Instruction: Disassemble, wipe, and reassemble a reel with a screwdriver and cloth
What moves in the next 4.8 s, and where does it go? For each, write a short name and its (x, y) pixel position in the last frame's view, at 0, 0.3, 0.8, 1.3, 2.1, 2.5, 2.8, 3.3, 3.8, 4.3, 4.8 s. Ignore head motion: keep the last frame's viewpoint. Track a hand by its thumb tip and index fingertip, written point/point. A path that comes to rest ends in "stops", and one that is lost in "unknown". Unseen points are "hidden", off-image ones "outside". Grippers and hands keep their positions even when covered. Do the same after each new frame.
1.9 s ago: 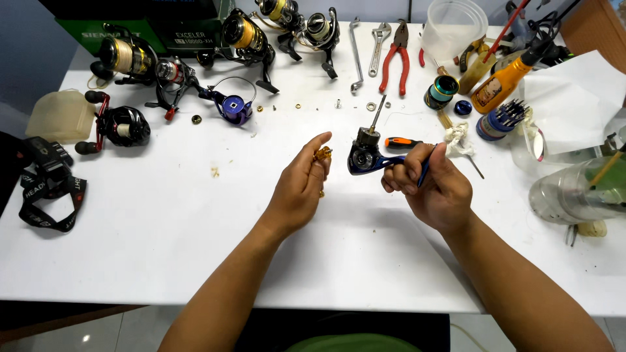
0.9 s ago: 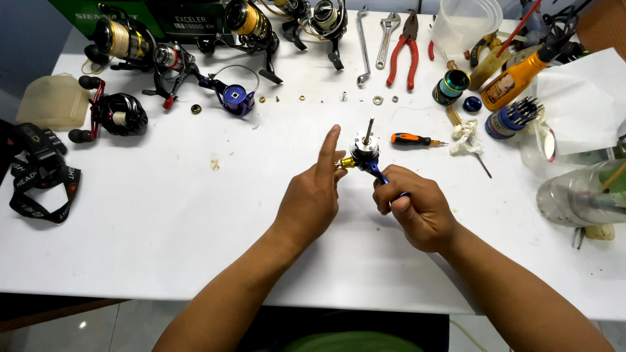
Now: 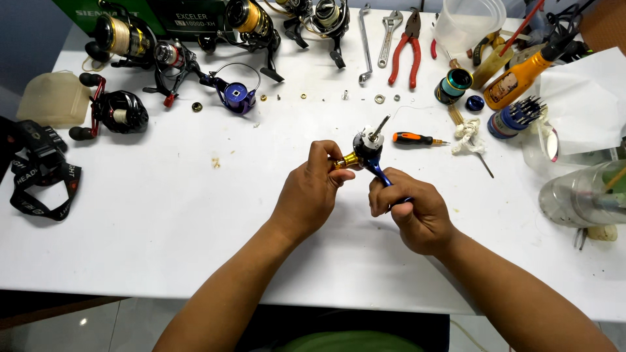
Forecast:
blue fishing reel body: (370, 152) (366, 154) (368, 151) (377, 156) (381, 159) (389, 155) (395, 152) (391, 156) (409, 149) (427, 137) (387, 161)
gold reel handle with black knob: (341, 163) (336, 163) (337, 165) (342, 169) (341, 180) (343, 187) (338, 182) (341, 161) (347, 157) (369, 159) (345, 149)
left hand: (349, 169)/(337, 158) (352, 174)/(336, 161) (334, 179)/(336, 169) (335, 176)/(335, 155) (351, 190)/(349, 157) (345, 236)/(353, 159) (334, 214)/(342, 174) (333, 154)/(329, 139) (339, 146)/(334, 143) (375, 181)/(363, 159) (343, 95)/(338, 103)
right hand: (402, 211)/(375, 216) (377, 226)/(361, 221) (383, 213)/(363, 215) (391, 223)/(372, 232) (399, 219)/(380, 237) (406, 212)/(385, 231) (422, 205)/(397, 226) (433, 201)/(406, 228) (464, 192)/(429, 222) (463, 182)/(428, 209) (434, 204)/(409, 233)

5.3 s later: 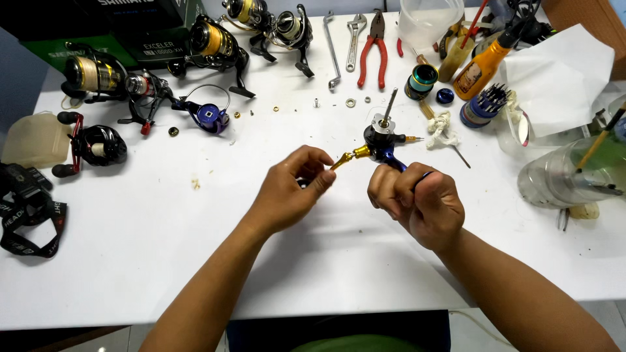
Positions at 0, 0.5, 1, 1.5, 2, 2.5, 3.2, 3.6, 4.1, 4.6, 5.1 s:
blue fishing reel body: (381, 141) (361, 157) (352, 173) (308, 151) (317, 160) (318, 157) (323, 156) (292, 141) (292, 145) (294, 155) (297, 158)
gold reel handle with black knob: (336, 164) (339, 201) (338, 228) (346, 197) (343, 184) (341, 176) (365, 220) (370, 194) (363, 187) (363, 195) (375, 222)
left hand: (334, 173)/(328, 164) (340, 167)/(349, 171) (360, 200)/(360, 140) (296, 142)/(317, 148) (301, 159)/(327, 141) (321, 161)/(315, 153) (329, 166)/(316, 149) (303, 143)/(281, 138) (302, 147)/(276, 137) (297, 181)/(284, 141) (371, 204)/(362, 179)
right hand: (438, 174)/(409, 207) (392, 208)/(377, 232) (368, 243)/(362, 250) (357, 197)/(361, 159) (336, 186)/(347, 179) (344, 181)/(337, 172) (353, 178)/(337, 182) (371, 161)/(352, 162) (373, 182)/(368, 160) (375, 196)/(379, 173) (389, 186)/(372, 173)

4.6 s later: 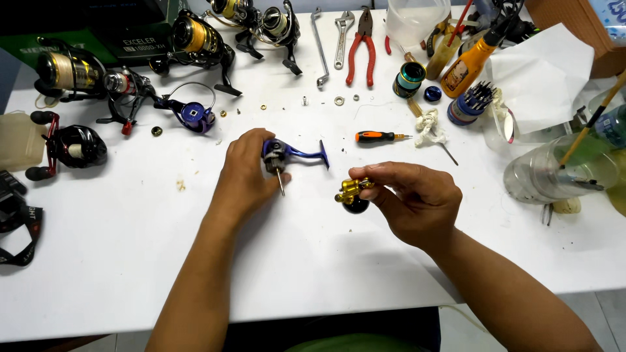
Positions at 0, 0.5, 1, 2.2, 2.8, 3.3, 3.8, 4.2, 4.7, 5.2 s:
gold reel handle with black knob: (352, 193) (364, 220) (353, 213) (341, 201) (335, 210) (345, 205) (341, 217) (358, 197) (367, 183) (347, 200)
left hand: (285, 180)/(272, 140) (359, 202)/(350, 176) (343, 198)/(344, 184) (326, 194)/(354, 195) (313, 197)/(334, 203) (317, 186)/(343, 192) (320, 193)/(342, 207) (334, 201)/(340, 140) (355, 204)/(368, 196) (332, 198)/(337, 187)
right hand: (364, 194)/(368, 170) (377, 184)/(360, 171) (359, 204)/(349, 215) (350, 222)/(352, 232) (347, 219)/(338, 221) (352, 205)/(347, 221) (345, 220)/(336, 227) (370, 196)/(350, 211) (397, 184)/(377, 136) (368, 196)/(374, 186)

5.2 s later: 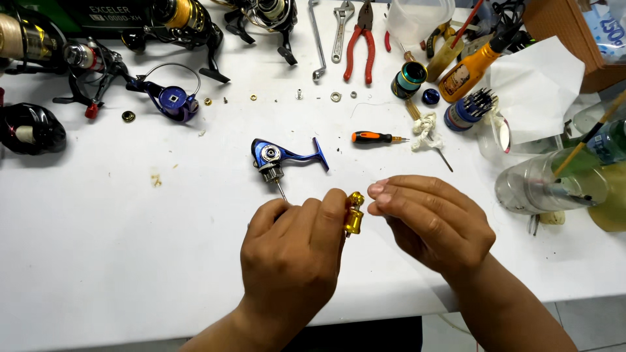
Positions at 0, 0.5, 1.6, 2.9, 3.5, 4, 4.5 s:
gold reel handle with black knob: (352, 210) (368, 201) (341, 190) (328, 187) (345, 198) (335, 183) (331, 178)
left hand: (336, 208)/(340, 195) (342, 205)/(352, 188) (323, 192)/(324, 200) (309, 179)/(309, 195) (340, 198)/(343, 216) (326, 186)/(337, 213) (321, 183)/(335, 206)
right hand: (373, 206)/(382, 197) (382, 214)/(374, 199) (359, 183)/(354, 205) (374, 170)/(357, 152) (335, 205)/(341, 183) (353, 175)/(352, 149) (443, 132)/(444, 125)

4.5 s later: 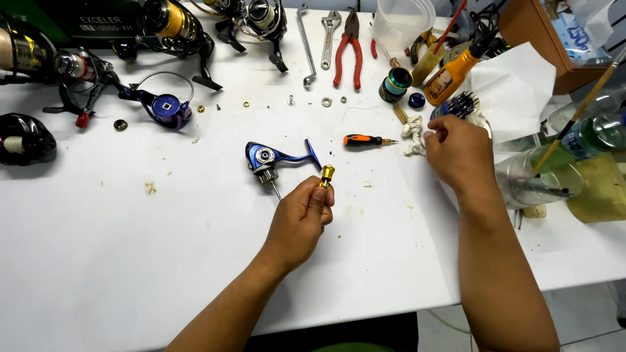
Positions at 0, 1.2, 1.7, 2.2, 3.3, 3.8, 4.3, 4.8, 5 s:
gold reel handle with black knob: (326, 179) (342, 189) (335, 184) (321, 183) (317, 198) (324, 196) (330, 200) (337, 199) (336, 186)
long screwdriver with clear yellowish handle: (403, 117) (449, 95) (365, 192) (368, 179) (363, 197) (374, 216) (363, 224) (429, 200) (438, 184)
left hand: (317, 185)/(331, 207) (332, 198)/(351, 198) (327, 191)/(338, 186) (311, 189)/(331, 178) (321, 208)/(327, 187) (328, 213)/(328, 175) (334, 217)/(330, 180) (342, 207)/(337, 198) (332, 202)/(335, 197)
right hand: (431, 134)/(431, 127) (454, 102)/(453, 92) (365, 195)/(352, 178) (364, 187)/(361, 165) (367, 207)/(358, 193) (381, 224)/(367, 210) (364, 235)/(355, 228) (427, 206)/(421, 194) (437, 192)/(437, 180)

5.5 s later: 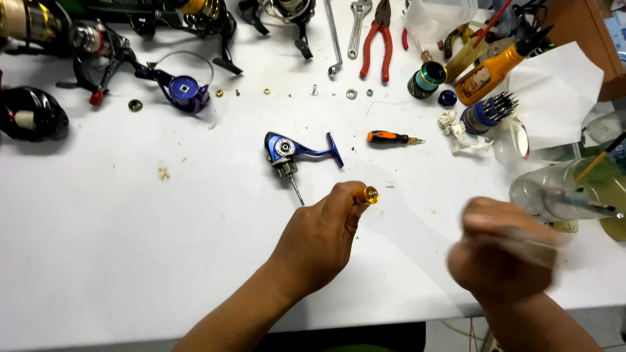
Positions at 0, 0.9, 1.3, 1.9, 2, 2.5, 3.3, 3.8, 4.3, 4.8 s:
blue fishing reel body: (290, 150) (290, 150) (290, 150) (290, 150) (290, 150) (290, 150) (299, 148) (291, 149) (320, 172) (327, 187)
gold reel handle with black knob: (366, 196) (362, 192) (370, 189) (363, 221) (364, 223) (363, 194) (397, 165) (385, 177) (370, 200) (377, 220)
long screwdriver with clear yellowish handle: (509, 241) (387, 205) (389, 203) (430, 114) (425, 112) (428, 112) (445, 125) stops
left hand: (358, 208)/(364, 197) (344, 206)/(358, 190) (365, 213)/(370, 191) (348, 225)/(377, 215) (347, 227)/(378, 217) (367, 203)/(372, 206) (315, 187)/(306, 133) (290, 158)/(298, 143) (327, 179)/(325, 159) (346, 196)/(353, 180)
right hand: (475, 227)/(475, 216) (400, 200)/(387, 199) (404, 199)/(385, 194) (425, 129)/(433, 117) (426, 122)/(432, 110) (429, 119)/(428, 115) (406, 137)/(387, 134) (385, 155)/(372, 146) (361, 192)/(354, 176) (355, 207)/(345, 181)

